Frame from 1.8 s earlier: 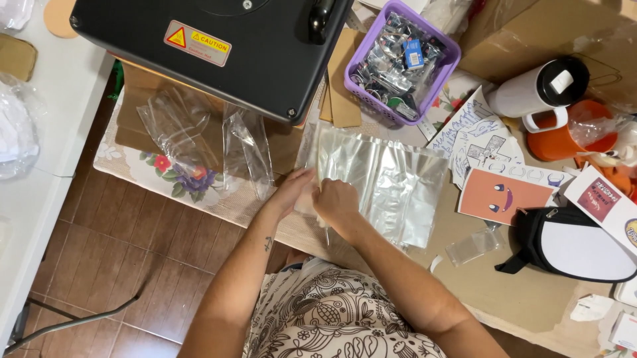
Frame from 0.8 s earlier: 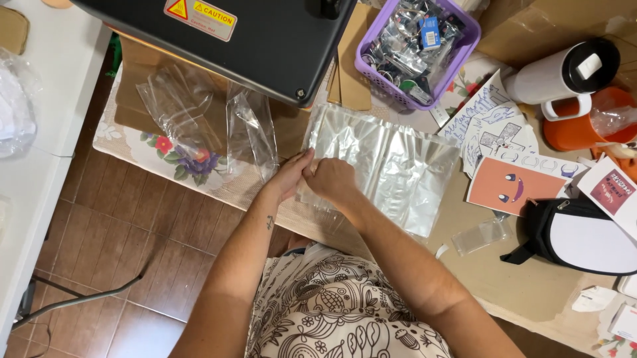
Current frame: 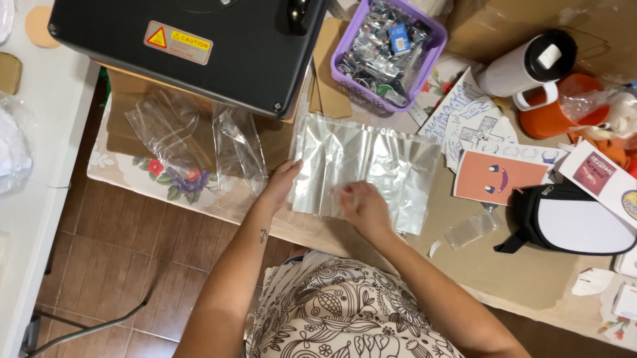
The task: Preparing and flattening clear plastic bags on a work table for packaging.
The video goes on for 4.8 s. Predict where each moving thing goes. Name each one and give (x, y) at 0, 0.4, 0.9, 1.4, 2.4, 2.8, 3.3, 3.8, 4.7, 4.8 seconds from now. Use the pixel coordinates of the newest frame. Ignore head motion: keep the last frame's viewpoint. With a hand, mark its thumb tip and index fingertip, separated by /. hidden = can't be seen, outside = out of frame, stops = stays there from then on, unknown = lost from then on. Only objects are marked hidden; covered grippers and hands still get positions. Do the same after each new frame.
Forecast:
left hand: (299, 162)/(297, 159) (344, 202)/(344, 177) (385, 212)/(384, 176) (395, 193)/(387, 158) (384, 189)/(379, 158) (393, 186)/(385, 188) (397, 174)/(381, 172) (396, 172)/(379, 168) (389, 206)/(398, 171) (386, 201)/(396, 168)
right hand: (339, 197)/(344, 192) (411, 209)/(440, 193) (416, 205)/(430, 198) (419, 207)/(433, 197) (414, 176)/(427, 170) (406, 188)/(411, 176) (411, 204)/(419, 193) (426, 197)/(437, 191) (414, 198)/(423, 197) (415, 198)/(423, 197)

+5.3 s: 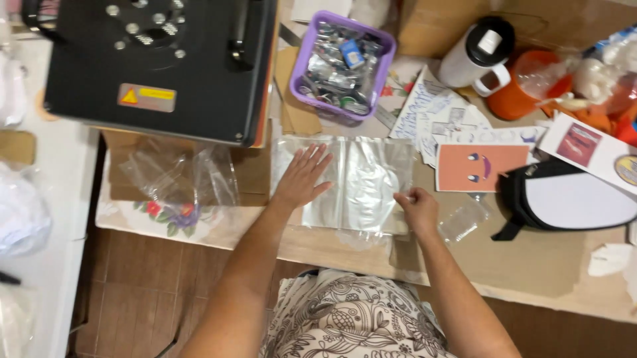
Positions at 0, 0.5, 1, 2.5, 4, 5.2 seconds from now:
left hand: (332, 186)/(331, 155) (373, 202)/(377, 181) (351, 186)/(342, 159) (324, 171)/(316, 147) (397, 198)/(378, 199) (399, 194)/(374, 184)
right hand: (394, 194)/(405, 195) (394, 193)/(405, 194) (392, 196)/(403, 196) (354, 172)/(374, 147) (395, 221)/(408, 205) (382, 222)/(386, 209)

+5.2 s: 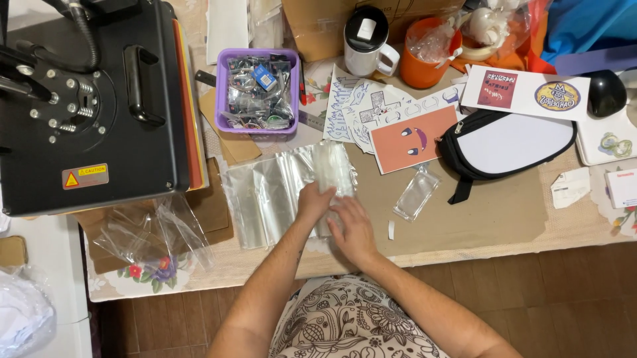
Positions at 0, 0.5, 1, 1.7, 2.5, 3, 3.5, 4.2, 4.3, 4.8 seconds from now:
stack of clear plastic bags: (291, 194) (292, 193) (289, 193) (289, 194) (285, 194) (272, 195) (281, 191) (279, 193) (280, 192) (286, 191)
left hand: (342, 189)/(322, 186) (340, 187)/(322, 184) (325, 178)/(316, 183) (339, 188)/(321, 187) (320, 188)/(314, 191) (319, 186)/(315, 187) (314, 180)/(313, 181) (299, 141)/(297, 150) (299, 143)/(298, 150) (305, 148)/(300, 156)
right hand: (328, 220)/(330, 207) (362, 192)/(359, 185) (341, 191)/(348, 187) (334, 205)/(330, 198) (327, 182)/(345, 168) (319, 196)/(320, 177) (315, 185)/(334, 170) (314, 195)/(330, 165) (314, 194)/(331, 164) (310, 177)/(334, 160)

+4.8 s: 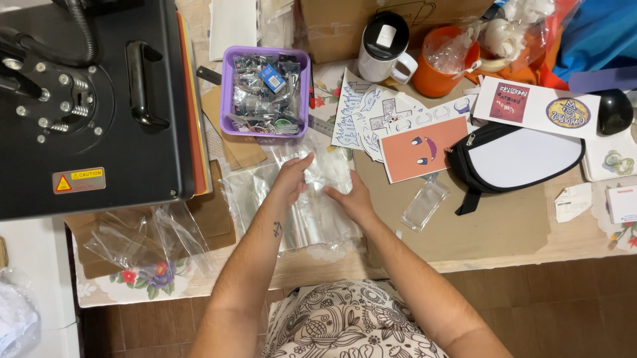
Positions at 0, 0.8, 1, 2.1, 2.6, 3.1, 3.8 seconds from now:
left hand: (311, 154)/(304, 161) (333, 175)/(313, 160) (335, 173)/(313, 162) (339, 190)/(325, 189) (299, 196)/(288, 199) (267, 209)/(260, 204) (310, 186)/(303, 181)
right hand: (319, 187)/(341, 168) (340, 179)/(346, 169) (345, 177)/(347, 171) (338, 193)/(350, 182) (339, 185)/(350, 184) (338, 193)/(348, 187) (353, 189)/(364, 172)

